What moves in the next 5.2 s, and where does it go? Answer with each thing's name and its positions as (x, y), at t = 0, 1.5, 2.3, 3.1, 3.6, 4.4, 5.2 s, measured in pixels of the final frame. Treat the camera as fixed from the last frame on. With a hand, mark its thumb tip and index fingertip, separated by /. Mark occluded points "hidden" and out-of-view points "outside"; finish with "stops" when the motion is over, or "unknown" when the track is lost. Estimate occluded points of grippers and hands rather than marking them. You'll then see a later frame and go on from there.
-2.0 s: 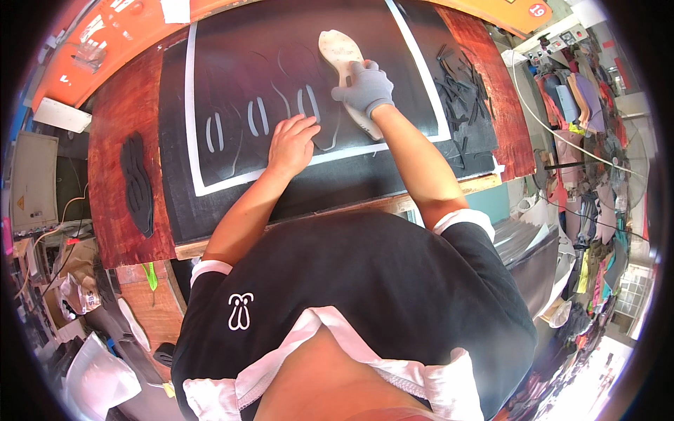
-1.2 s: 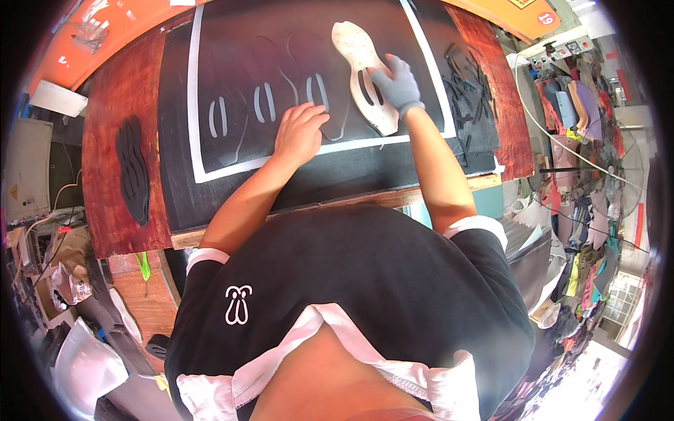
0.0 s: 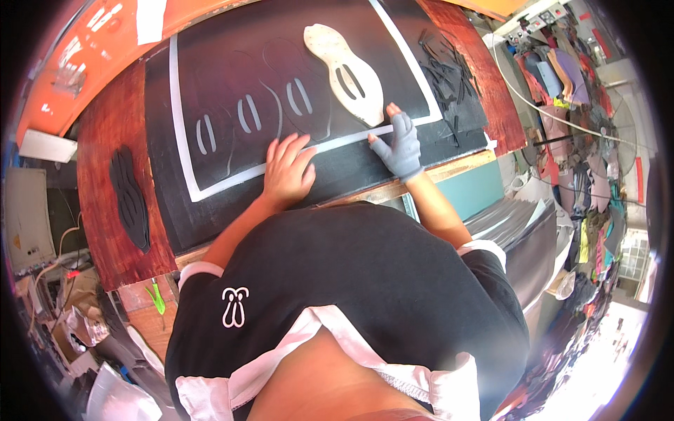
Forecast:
sole-shaped cutting die: (344, 74) (344, 74) (344, 74) (371, 178) (384, 195) (399, 199) (414, 197)
red wooden sliding press table with black mat: (295, 116) (339, 152) (328, 174) (350, 236) stops
left hand: (308, 165)/(310, 150) (277, 201)/(271, 209) (318, 246)/(307, 253) (383, 318)/(380, 318) (402, 286)/(398, 273) (405, 281)/(412, 274) (402, 285)/(406, 275)
right hand: (372, 140)/(388, 114) (377, 166)/(384, 163) (408, 201)/(411, 199) (385, 251)/(400, 215) (402, 256)/(405, 229) (422, 246)/(412, 230) (426, 243)/(435, 218)

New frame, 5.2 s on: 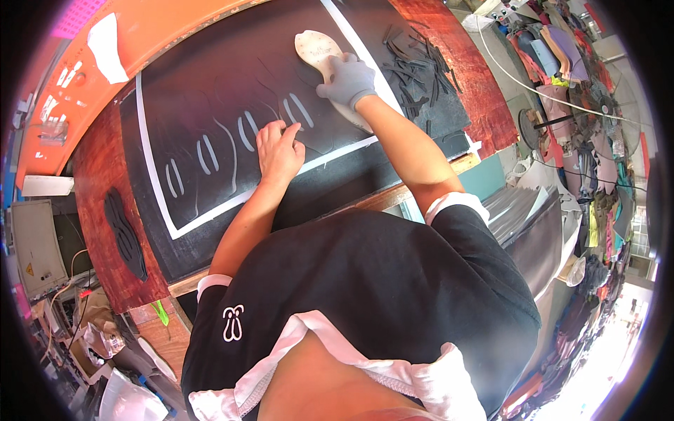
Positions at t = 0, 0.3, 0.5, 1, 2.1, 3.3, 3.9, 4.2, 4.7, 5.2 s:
sole-shaped cutting die: (335, 79) (337, 82) (338, 79) (338, 79) (338, 79) (338, 79) (338, 79) (338, 79) (394, 155) (398, 165)
red wooden sliding press table with black mat: (274, 126) (274, 126) (274, 126) (274, 126) (261, 107) (304, 131) (285, 134) (302, 175) (318, 204) (318, 204)
left hand: (295, 143)/(297, 125) (293, 142)/(296, 125) (291, 143)/(293, 128) (295, 145)/(300, 130) (278, 213)/(271, 214) (259, 213)/(253, 219) (305, 254)/(291, 258) (347, 313)/(337, 315) (376, 328)/(372, 325) (401, 293)/(399, 281)
right hand: (323, 90)/(334, 66) (326, 77)/(339, 54) (356, 81)/(371, 62) (363, 136)/(380, 115) (388, 168)/(391, 170) (372, 169)/(377, 166) (407, 204)/(409, 199) (432, 261)/(435, 258) (400, 250)/(415, 217) (418, 258)/(415, 222)

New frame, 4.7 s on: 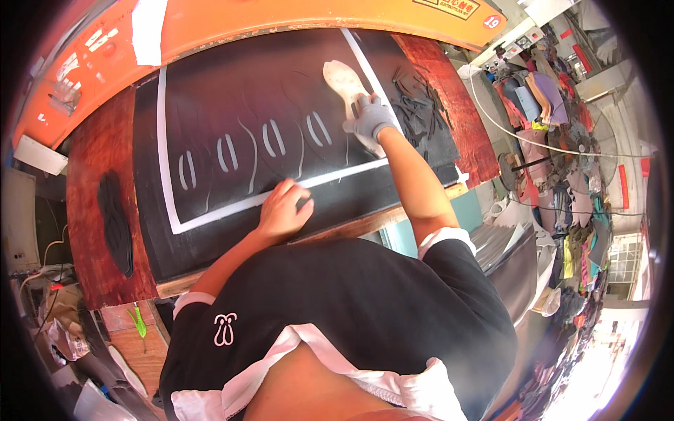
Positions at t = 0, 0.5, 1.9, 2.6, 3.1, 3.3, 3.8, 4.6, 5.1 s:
sole-shaped cutting die: (355, 105) (358, 112) (369, 106) (366, 107) (385, 110) (373, 118) (387, 111) (398, 116) (417, 106)
bunch of black cut sole pieces: hidden hidden (349, 161) (360, 137) stops
left hand: (309, 204)/(304, 197) (346, 175)/(343, 157) (338, 169)/(337, 178) (337, 93)/(326, 81) (384, 52)/(362, 52) (386, 60)/(368, 66) (404, 45)/(386, 51) (423, 51)/(412, 53) (454, 52)/(437, 49)
right hand: (345, 126)/(360, 98) (360, 115)/(359, 99) (379, 124)/(388, 96) (399, 122)/(399, 110) (439, 109)/(414, 100) (442, 110)/(417, 101) (452, 114)/(423, 104) (453, 135)/(435, 129) (474, 133)/(441, 122)

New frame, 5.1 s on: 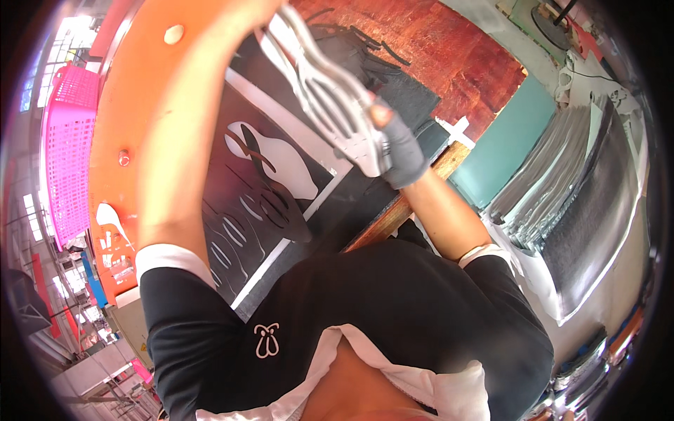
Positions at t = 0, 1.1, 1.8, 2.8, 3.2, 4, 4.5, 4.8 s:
sole-shaped cutting die: (324, 89) (316, 133) (310, 154) (265, 184) stops
bunch of black cut sole pieces: (272, 202) (272, 202) (272, 202) (272, 202) (272, 202) (272, 202) (246, 215) (244, 224)
left hand: outside/(276, 14) (267, 154)/(257, 137) (306, 223)/(295, 208) (282, 229)/(306, 222) (286, 237)/(300, 226) (299, 239)/(315, 233) (287, 238)/(309, 224) (286, 242)/(313, 232)
right hand: (379, 114)/(356, 97) (346, 181)/(355, 134) (336, 208)/(318, 180) (278, 184)/(260, 175) (312, 205)/(292, 175) (308, 227)/(277, 210) (290, 215)/(269, 216) (281, 230)/(263, 226)

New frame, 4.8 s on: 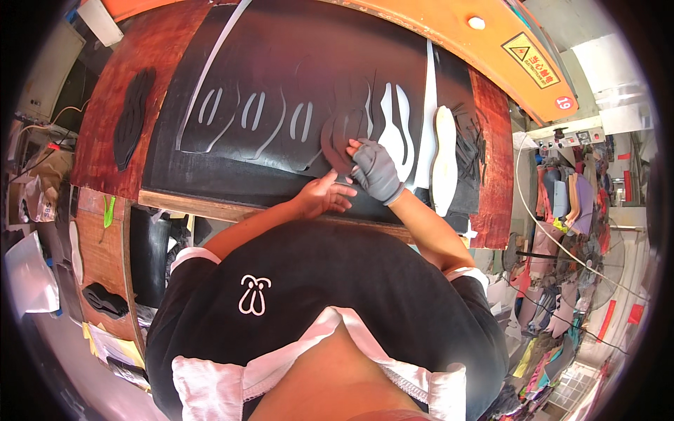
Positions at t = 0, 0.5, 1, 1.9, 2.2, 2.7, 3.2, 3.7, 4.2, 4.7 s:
bunch of black cut sole pieces: (345, 128) (397, 94) (443, 61) (417, 96) (421, 95) (421, 92) (412, 102) (390, 95) (383, 95) (393, 83)
left hand: (335, 172)/(349, 188) (346, 119)/(343, 92) (347, 126)/(342, 100) (368, 93)/(369, 73) (369, 90)/(366, 86) (376, 92)/(373, 87) (389, 101)/(383, 99) (375, 107)/(370, 105) (366, 105)/(364, 101) (399, 99)/(387, 97)
right hand: (354, 165)/(353, 147) (420, 97)/(411, 98) (482, 62)/(470, 71) (466, 104)/(452, 98) (469, 97)/(456, 95) (465, 83)/(454, 88) (450, 91)/(445, 92) (425, 82)/(424, 89) (420, 71)/(421, 79) (416, 63)/(417, 73)

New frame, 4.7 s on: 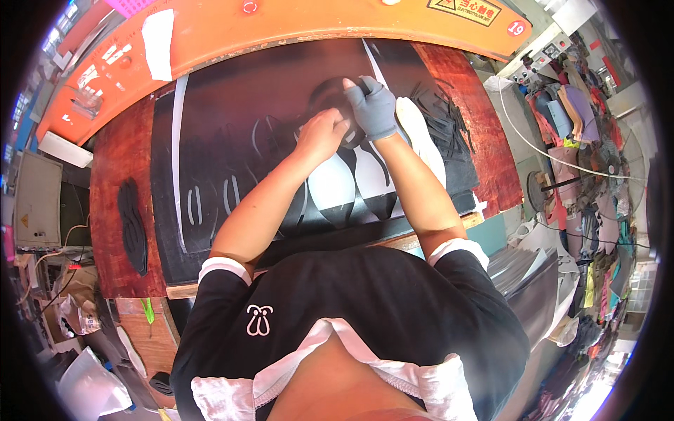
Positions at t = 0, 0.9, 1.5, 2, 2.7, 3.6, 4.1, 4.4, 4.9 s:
bunch of black cut sole pieces: (337, 107) (374, 71) (323, 180) (316, 183) (285, 184) outside (233, 189) (226, 157) (247, 31)
left hand: (347, 122)/(337, 125) (327, 143)/(335, 124) (301, 185)/(317, 178) (292, 189)/(316, 182) (280, 231)/(290, 238) (278, 221)/(292, 226) (236, 221)/(248, 213) (220, 225)/(237, 217) (225, 226)/(238, 226)
right hand: (344, 83)/(352, 90) (385, 45)/(389, 43) (357, 161)/(345, 151) (331, 197)/(321, 178) (315, 221)/(297, 209) outside (266, 218)/(243, 202) (242, 168)/(246, 157) outside

